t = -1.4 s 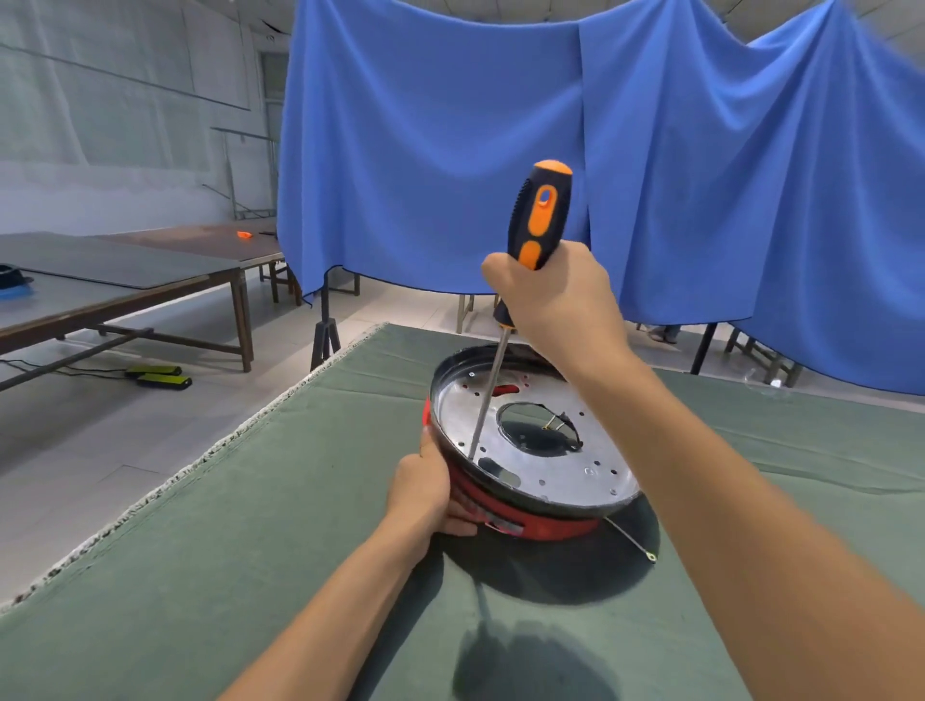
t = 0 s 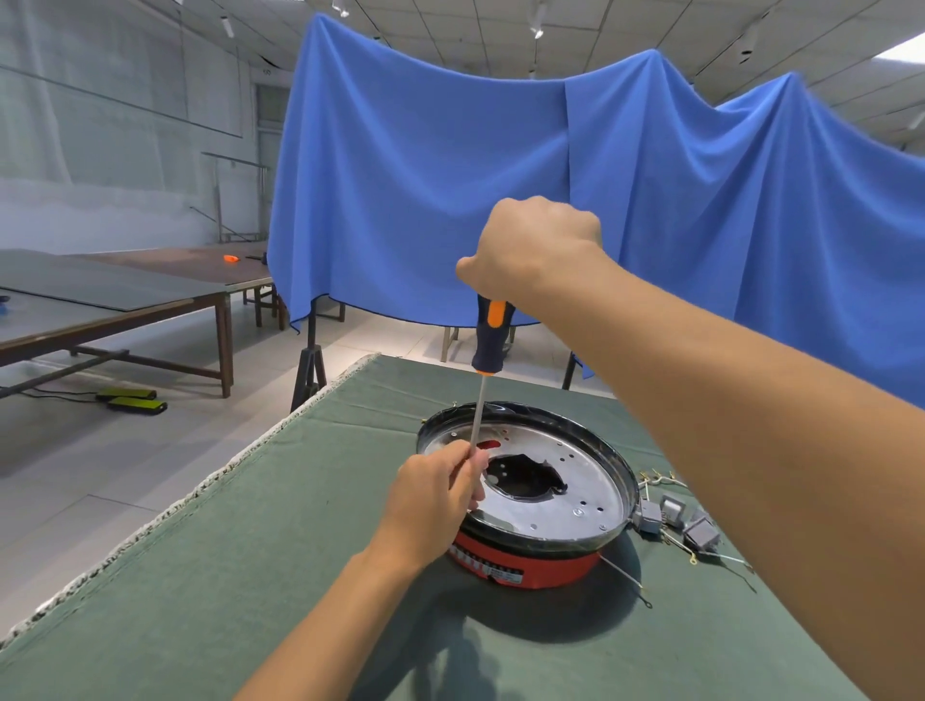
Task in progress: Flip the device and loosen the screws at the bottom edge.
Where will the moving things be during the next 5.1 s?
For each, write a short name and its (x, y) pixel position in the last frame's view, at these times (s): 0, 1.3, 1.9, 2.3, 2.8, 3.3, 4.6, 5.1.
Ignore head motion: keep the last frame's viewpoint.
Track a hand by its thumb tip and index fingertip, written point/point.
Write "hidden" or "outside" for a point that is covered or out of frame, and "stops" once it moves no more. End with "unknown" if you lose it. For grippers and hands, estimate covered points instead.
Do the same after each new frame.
left hand: (480, 445)/(479, 475) (495, 481)/(479, 494) (492, 481)/(475, 498) (492, 481)/(476, 497) (489, 479)/(476, 494) (489, 478)/(475, 492) (456, 466)/(471, 505) (455, 456)/(470, 507)
right hand: (487, 262)/(505, 263) (469, 290)/(487, 289) (458, 290)/(472, 287) (463, 273)/(497, 289) (462, 259)/(496, 275) (463, 264)/(501, 282) (463, 260)/(535, 293) (475, 260)/(540, 292)

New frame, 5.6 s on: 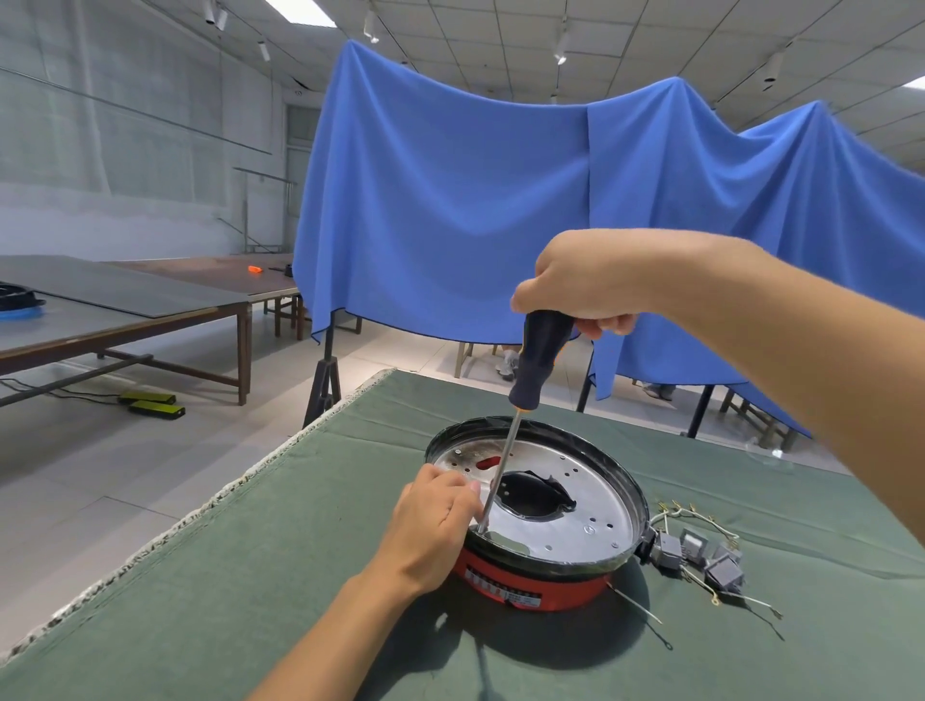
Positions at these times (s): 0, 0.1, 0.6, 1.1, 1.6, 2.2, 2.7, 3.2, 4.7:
black and orange screwdriver: (529, 387) (522, 388) (512, 382) (478, 382) (501, 380) (500, 377) (511, 380) (519, 382) (542, 385)
left hand: (471, 479)/(485, 530) (470, 477)/(484, 529) (465, 478)/(483, 526) (460, 482)/(484, 524) (463, 488)/(481, 528) (463, 488)/(478, 529) (465, 490)/(475, 529) (465, 495)/(475, 535) (466, 505)/(482, 536)
right hand: (525, 297)/(559, 317) (516, 314)/(526, 314) (501, 332)/(499, 304) (419, 313)/(461, 311) (460, 294)/(520, 307) (505, 309)/(480, 304) (469, 293)/(491, 301) (499, 286)/(509, 298) (514, 312)/(535, 305)

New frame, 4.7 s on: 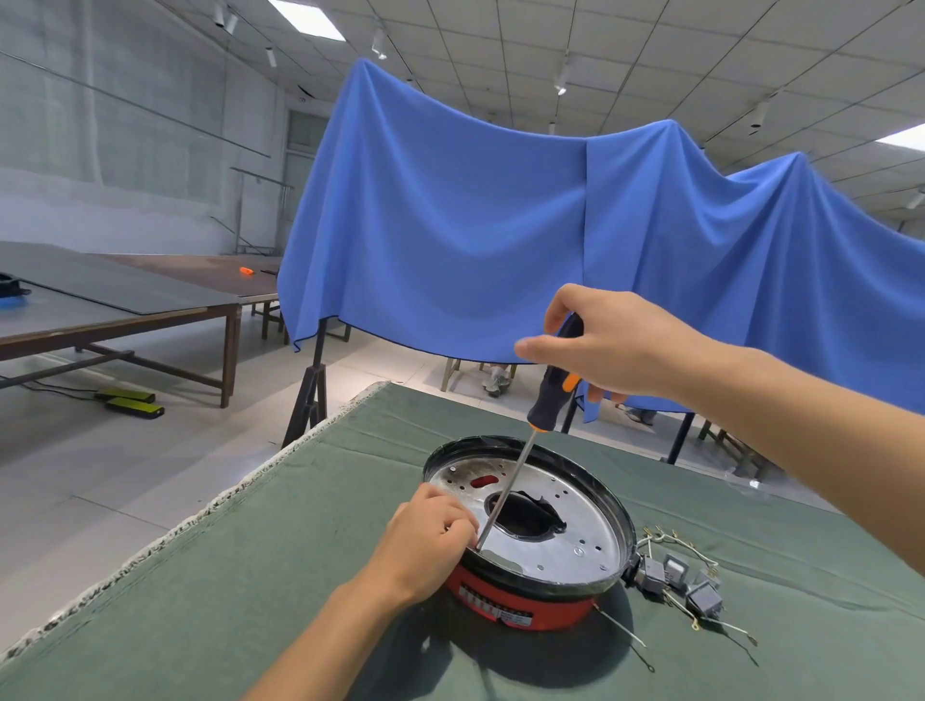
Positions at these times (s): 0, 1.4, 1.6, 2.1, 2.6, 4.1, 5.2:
black and orange screwdriver: (546, 412) (559, 416) (555, 418) (553, 421) (578, 426) (554, 424) (541, 419)
round red cooker base with metal plate: (529, 530) (530, 532) (542, 553) stops
left hand: (464, 523)/(479, 554) (470, 529)/(481, 561) (466, 548)/(468, 567) (470, 553)/(467, 570) (465, 553)/(457, 567) (455, 534)/(473, 562) (452, 536)/(466, 565)
right hand: (524, 342)/(543, 336) (549, 324)/(568, 340) (553, 351)/(559, 346) (551, 339)/(559, 327) (596, 357)/(595, 352) (573, 355)/(563, 345) (543, 352)/(537, 331)

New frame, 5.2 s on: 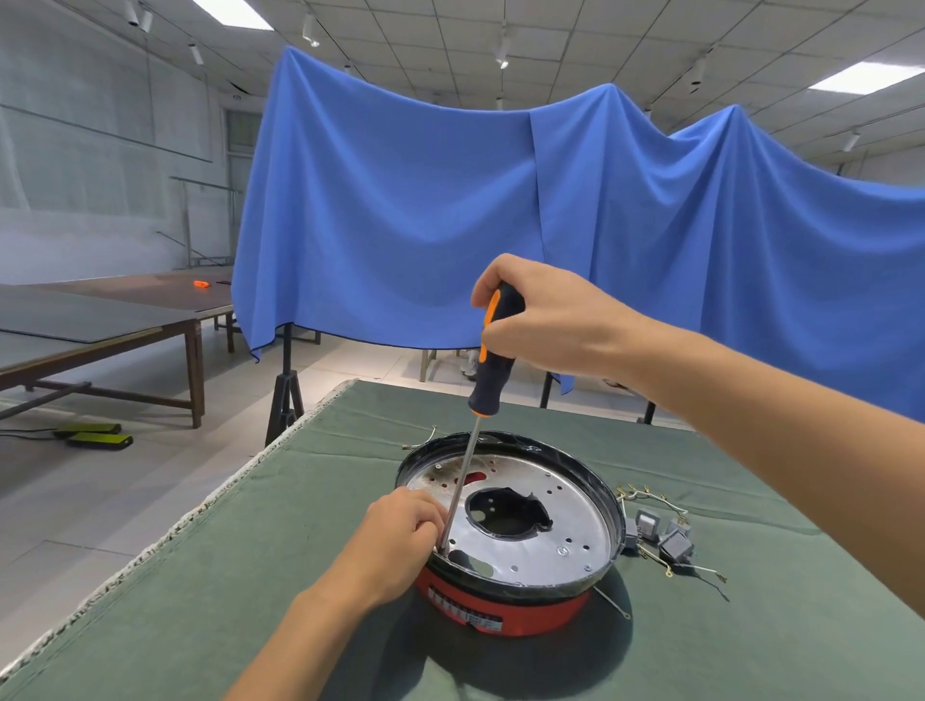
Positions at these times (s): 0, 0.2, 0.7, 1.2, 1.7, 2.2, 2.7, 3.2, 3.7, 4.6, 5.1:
black and orange screwdriver: (487, 397) (495, 400) (504, 396) (543, 371) (580, 408) (561, 442) (540, 430) (577, 416) (448, 433) (448, 438) (451, 448)
small screw: hidden hidden hidden hidden (419, 489) (388, 470) (377, 466) hidden hidden hidden hidden
left hand: (423, 525)/(440, 551) (423, 525)/(442, 553) (439, 535)/(440, 560) (464, 517)/(456, 533) (425, 490)/(433, 508) (383, 467)/(401, 460) (379, 461)/(383, 460) (375, 467)/(377, 506) (398, 458)/(408, 508) (408, 456)/(414, 471) (371, 463)/(375, 472)
right hand: (482, 330)/(473, 310) (482, 302)/(486, 309) (507, 299)/(509, 304) (560, 280)/(562, 288) (598, 381)/(610, 380) (582, 445)/(604, 429) (565, 430)/(576, 413) (602, 424)/(614, 416) (420, 471)/(428, 478) (410, 465)/(422, 479) (417, 473)/(423, 487)

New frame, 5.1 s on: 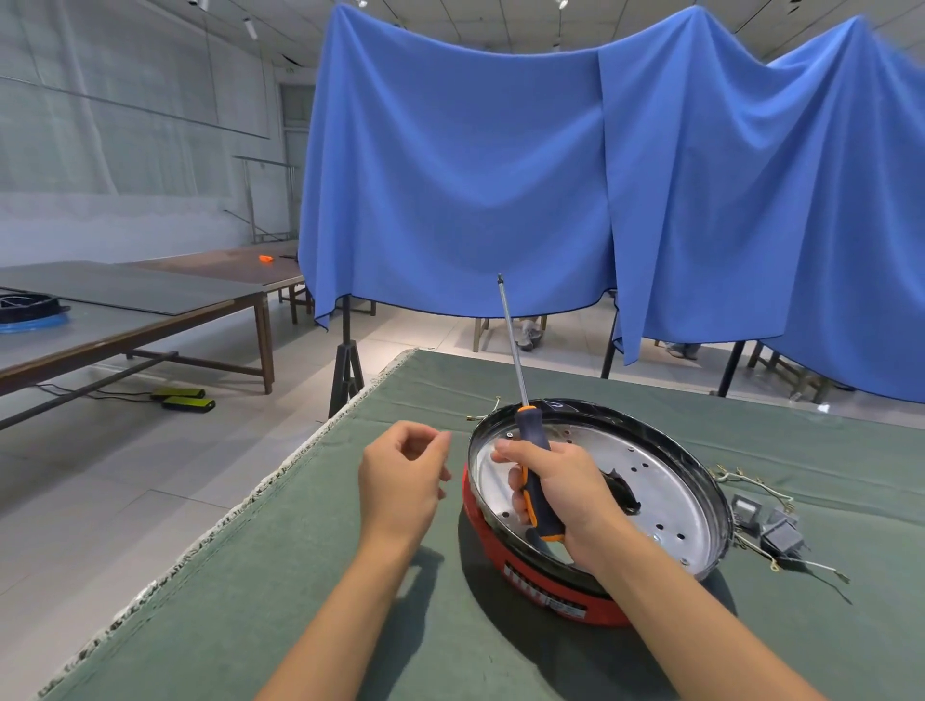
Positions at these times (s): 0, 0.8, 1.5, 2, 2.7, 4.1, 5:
black and orange screwdriver: (529, 422) (514, 441) (533, 397) (582, 386) (597, 358) (574, 338) (585, 341)
round red cooker base with metal plate: (596, 510) (596, 510) (596, 510) (586, 515) (604, 551) stops
left hand: (443, 435)/(447, 445) (398, 469)/(408, 467) (483, 470)/(490, 465) (482, 471)/(489, 435) (479, 486)/(491, 441) stops
right hand: (492, 447)/(498, 462) (494, 476)/(501, 488) (528, 435)/(501, 434) (535, 373)/(560, 375) (594, 318)/(619, 354) (574, 293)/(589, 325) (588, 301)/(607, 329)

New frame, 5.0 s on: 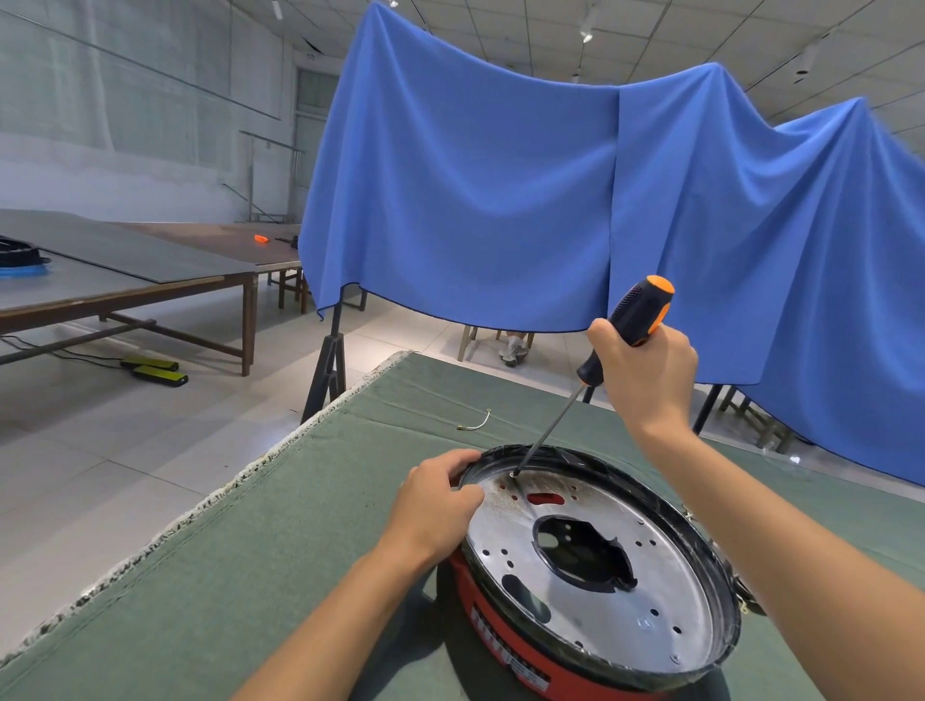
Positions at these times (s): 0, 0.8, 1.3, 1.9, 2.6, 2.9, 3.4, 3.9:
black and orange screwdriver: (596, 369) (602, 371) (586, 363) (580, 353) (559, 356) stops
left hand: (474, 493)/(493, 454) (474, 494)/(493, 455) (476, 492)/(496, 456) (550, 417)/(546, 410) (542, 412)/(535, 442) (505, 437)/(513, 424) (466, 472)/(488, 476) (466, 471)/(485, 476)
right hand: (603, 330)/(618, 360) (613, 329)/(625, 365) (589, 322)/(599, 358) (567, 318)/(592, 333) (551, 267)/(589, 284) (574, 280)/(590, 281) (534, 294)/(587, 303) (529, 300)/(578, 307)

